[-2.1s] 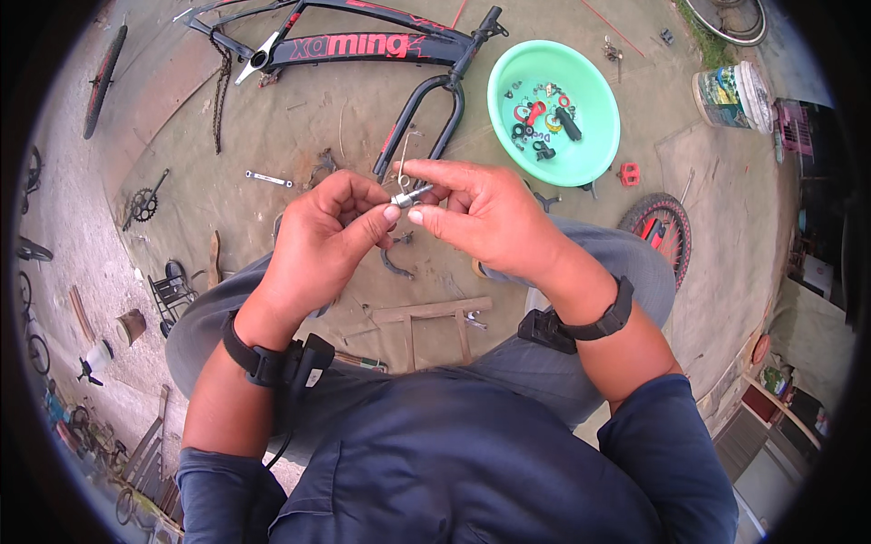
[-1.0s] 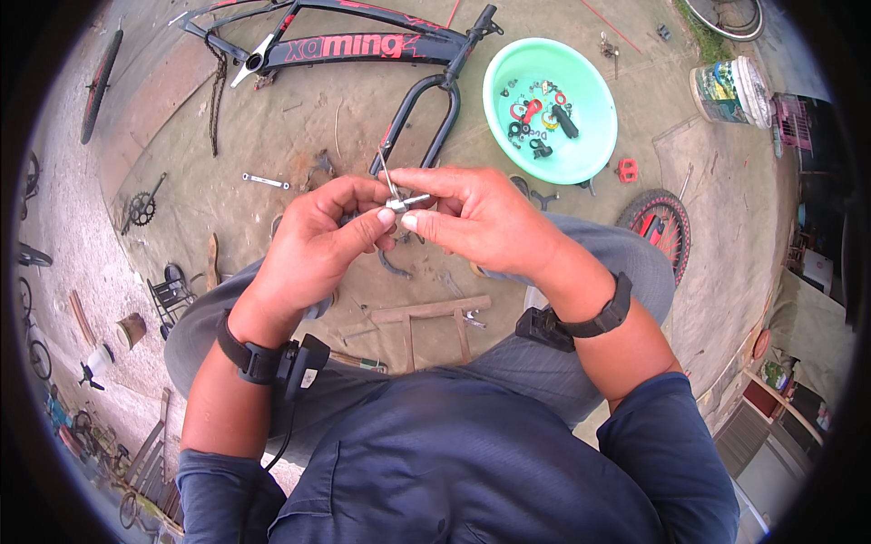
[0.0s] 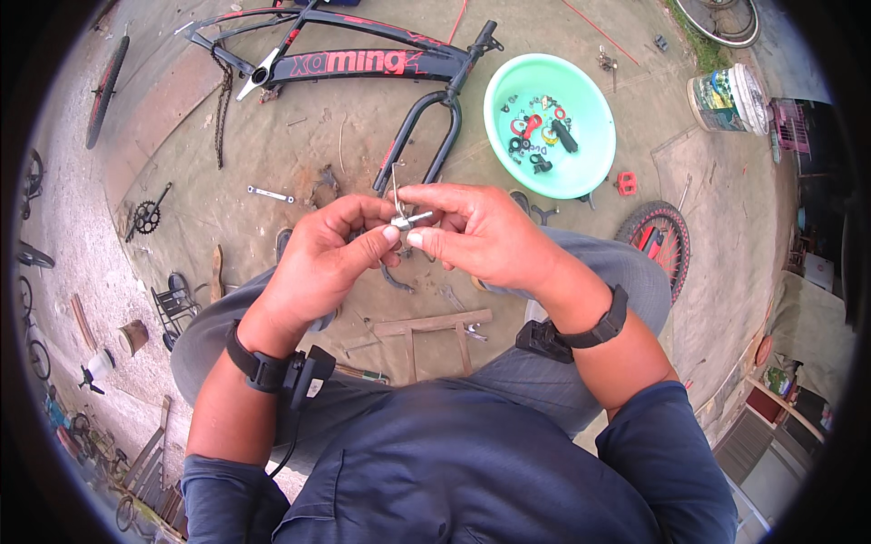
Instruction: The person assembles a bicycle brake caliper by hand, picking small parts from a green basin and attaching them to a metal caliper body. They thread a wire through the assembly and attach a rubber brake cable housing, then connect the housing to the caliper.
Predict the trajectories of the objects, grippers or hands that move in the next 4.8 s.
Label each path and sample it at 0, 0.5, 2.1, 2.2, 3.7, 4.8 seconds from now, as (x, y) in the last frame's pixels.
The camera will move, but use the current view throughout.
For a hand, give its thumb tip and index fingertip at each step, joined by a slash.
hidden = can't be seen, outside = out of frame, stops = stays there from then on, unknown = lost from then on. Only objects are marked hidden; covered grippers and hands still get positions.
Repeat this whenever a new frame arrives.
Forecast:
silver pivot bolt with wire spring: (403, 222) (403, 221) (397, 216) (397, 214) (400, 214) (247, 172)
left hand: (392, 232)/(400, 219) (393, 234)/(398, 218) (388, 225)/(392, 214) (387, 225)/(391, 213) (386, 225)/(394, 213) (231, 196)/(246, 156)
right hand: (414, 240)/(394, 197) (415, 238)/(398, 193) (412, 243)/(397, 193) (413, 242)/(395, 191) (422, 221)/(397, 195) (421, 241)/(420, 234)

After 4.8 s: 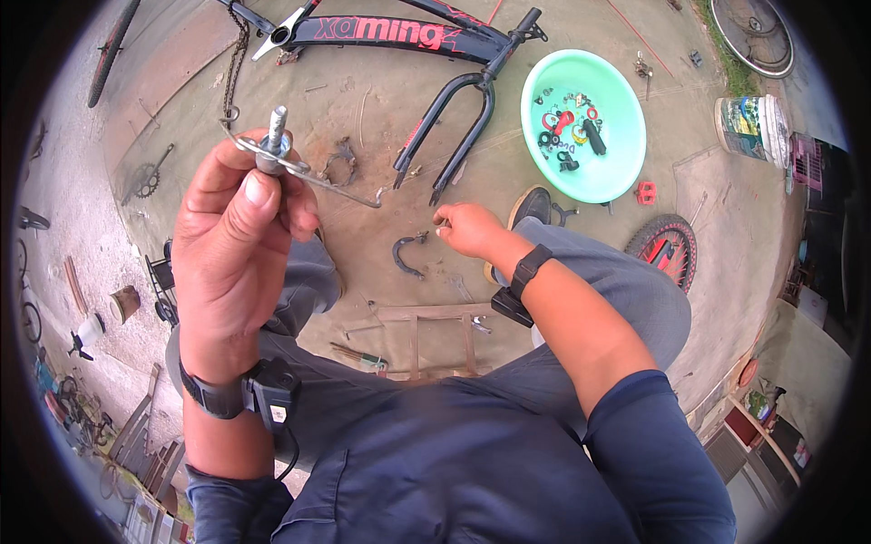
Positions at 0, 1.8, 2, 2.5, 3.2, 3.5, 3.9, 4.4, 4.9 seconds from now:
silver pivot bolt with wire spring: (272, 152) (135, 143) (174, 107) (286, 54) (419, 33) (411, 28) (395, 21) (380, 17) (368, 10)
rusty brake caliper assembly: (340, 163) (355, 88) (397, 52) (516, 72) (522, 118) (507, 129) (493, 127) (485, 121) (451, 121)
left hand: (250, 184)/(271, 131) (122, 171)/(138, 126) (162, 132)/(178, 91) (266, 78)/(291, 44) (403, 48)/(411, 39) (401, 46)/(413, 42) (384, 39)/(394, 33) (369, 35)/(383, 26) (355, 29)/(373, 19)
right hand: (440, 230)/(439, 221) (393, 100)/(385, 110) (456, 86)/(438, 100) (530, 170)/(496, 153) (517, 216)/(494, 193) (502, 224)/(481, 198) (490, 221)/(469, 195) (485, 212)/(462, 192) (483, 193)/(452, 182)

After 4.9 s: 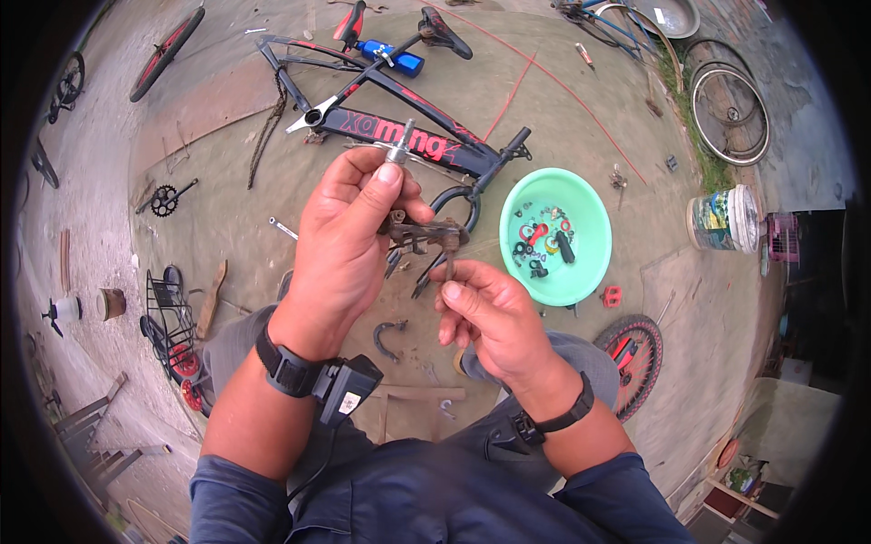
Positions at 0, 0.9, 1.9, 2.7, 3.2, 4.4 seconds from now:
silver pivot bolt with wire spring: (397, 154) (390, 150) (363, 142) (360, 146) (312, 173) (257, 207)
rusty brake caliper assembly: (435, 235) (427, 230) (447, 224) (455, 211) (405, 221) (354, 224)
left hand: (388, 167)/(399, 158) (383, 163)/(393, 155) (357, 155)/(367, 147) (351, 161)/(366, 156) (298, 185)/(317, 180) (243, 215)/(258, 211)
right hand: (451, 286)/(432, 276) (444, 281)/(425, 270) (455, 283)/(437, 265) (465, 261)/(447, 246) (405, 243)/(399, 244) (388, 330)/(385, 326)

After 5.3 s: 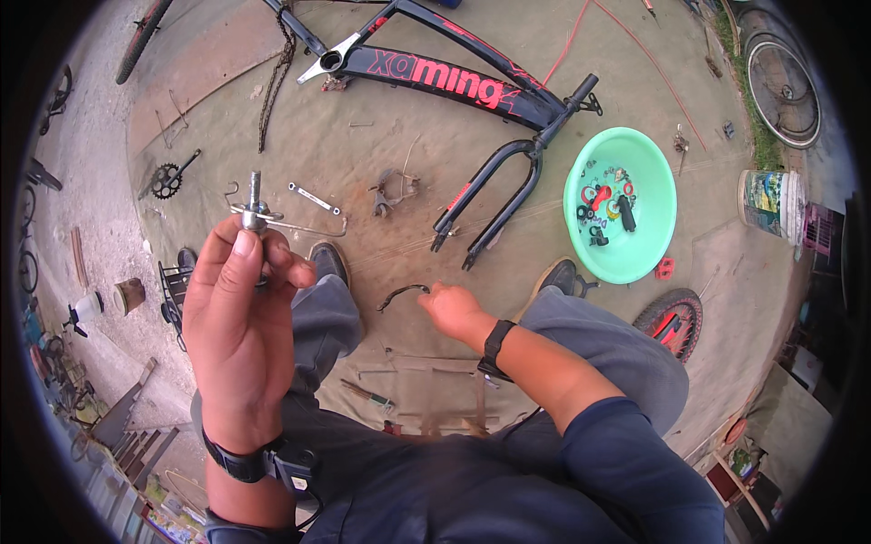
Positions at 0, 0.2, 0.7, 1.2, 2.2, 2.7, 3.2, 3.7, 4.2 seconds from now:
silver pivot bolt with wire spring: (255, 216) (247, 204) (300, 170) (465, 215) (483, 237) (478, 240) (486, 247) (498, 254) (502, 258)
black curved brake arm: (406, 288) (399, 282) (658, 235) (605, 199) (615, 169) (625, 149) (624, 148) (609, 152) (583, 173)
left hand: (236, 237)/(262, 218) (230, 231)/(257, 207) (286, 200)/(314, 183) (450, 236)/(460, 221) (473, 258)/(476, 226) (469, 258)/(476, 230) (475, 265)/(482, 237) (490, 271)/(495, 243) (495, 275)/(500, 250)
right hand: (434, 311)/(432, 307) (431, 294)/(426, 284) (627, 297)/(612, 260) (643, 264)/(623, 234) (666, 222)/(654, 209) (654, 222)/(650, 206) (641, 234)/(642, 205) (636, 226)/(630, 213) (626, 224)/(610, 205)

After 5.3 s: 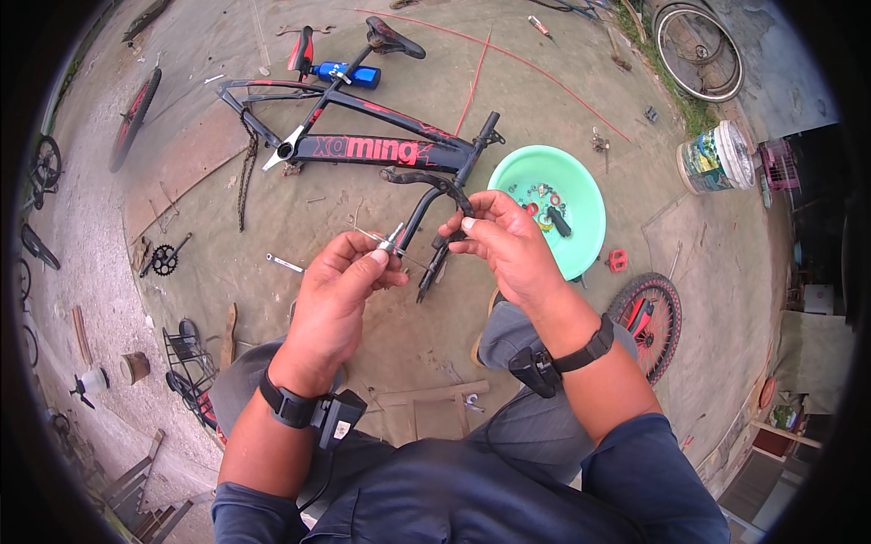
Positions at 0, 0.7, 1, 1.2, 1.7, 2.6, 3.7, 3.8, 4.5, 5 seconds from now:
black curved brake arm: (435, 181) (428, 185) (428, 182) (431, 181) (429, 183) (407, 224) (397, 240) stops
right hand: (468, 221)/(461, 204) (467, 226)/(457, 211) (470, 220)/(458, 209) (471, 216)/(457, 209) (469, 219)/(454, 210) (445, 250)/(434, 238) (431, 269)/(419, 250) stops

